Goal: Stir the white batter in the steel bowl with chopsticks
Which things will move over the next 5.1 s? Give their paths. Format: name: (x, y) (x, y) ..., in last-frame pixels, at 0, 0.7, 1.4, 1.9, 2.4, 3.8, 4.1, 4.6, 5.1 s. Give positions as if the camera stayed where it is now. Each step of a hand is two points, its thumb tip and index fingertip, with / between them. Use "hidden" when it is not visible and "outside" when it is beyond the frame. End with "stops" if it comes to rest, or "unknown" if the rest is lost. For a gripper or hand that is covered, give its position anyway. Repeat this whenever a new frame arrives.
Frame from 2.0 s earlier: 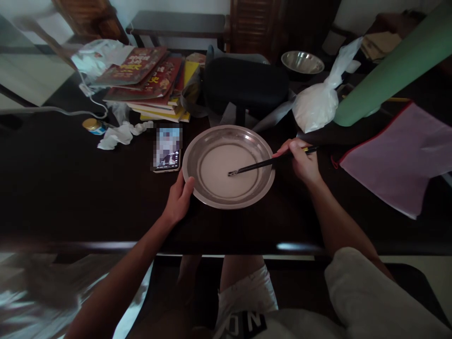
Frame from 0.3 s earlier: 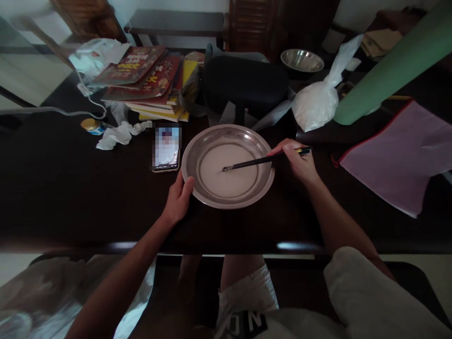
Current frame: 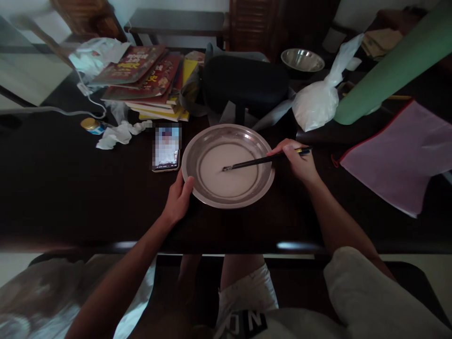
pair of black chopsticks: (267, 160) (267, 160) (269, 158) (271, 162) (269, 157) (272, 156) (267, 161) (280, 158) (271, 164)
right hand: (285, 143)/(273, 154) (285, 144)/(272, 154) (287, 142)/(274, 154) (289, 141)/(275, 154) (287, 142)/(275, 154) (291, 139)/(278, 149) (283, 145)/(275, 147) (296, 141)/(286, 154) (288, 147)/(278, 158)

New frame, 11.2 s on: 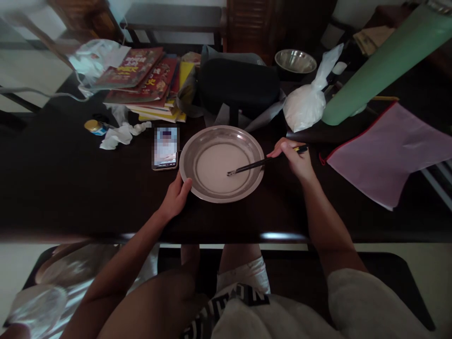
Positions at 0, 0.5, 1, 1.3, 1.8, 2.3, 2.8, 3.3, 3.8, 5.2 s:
pair of black chopsticks: (268, 161) (258, 162) (265, 157) (261, 157) (266, 161) (259, 159) (268, 159) (257, 163) (267, 157) (266, 157)
right hand: (279, 143)/(270, 158) (271, 151)/(264, 160) (277, 144)/(268, 155) (271, 147)/(264, 156) (277, 144)/(269, 157) (271, 151)/(264, 158) (279, 143)/(270, 156) (270, 152)/(264, 161) (277, 144)/(269, 155) (276, 145)/(268, 155)

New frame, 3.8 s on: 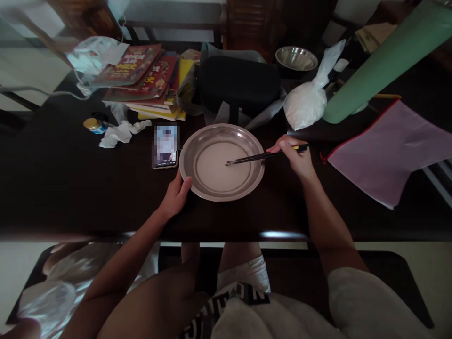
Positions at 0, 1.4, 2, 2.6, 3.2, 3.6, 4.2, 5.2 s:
pair of black chopsticks: (267, 155) (266, 156) (258, 158) (260, 161) (268, 157) (262, 162) (265, 155) (266, 155)

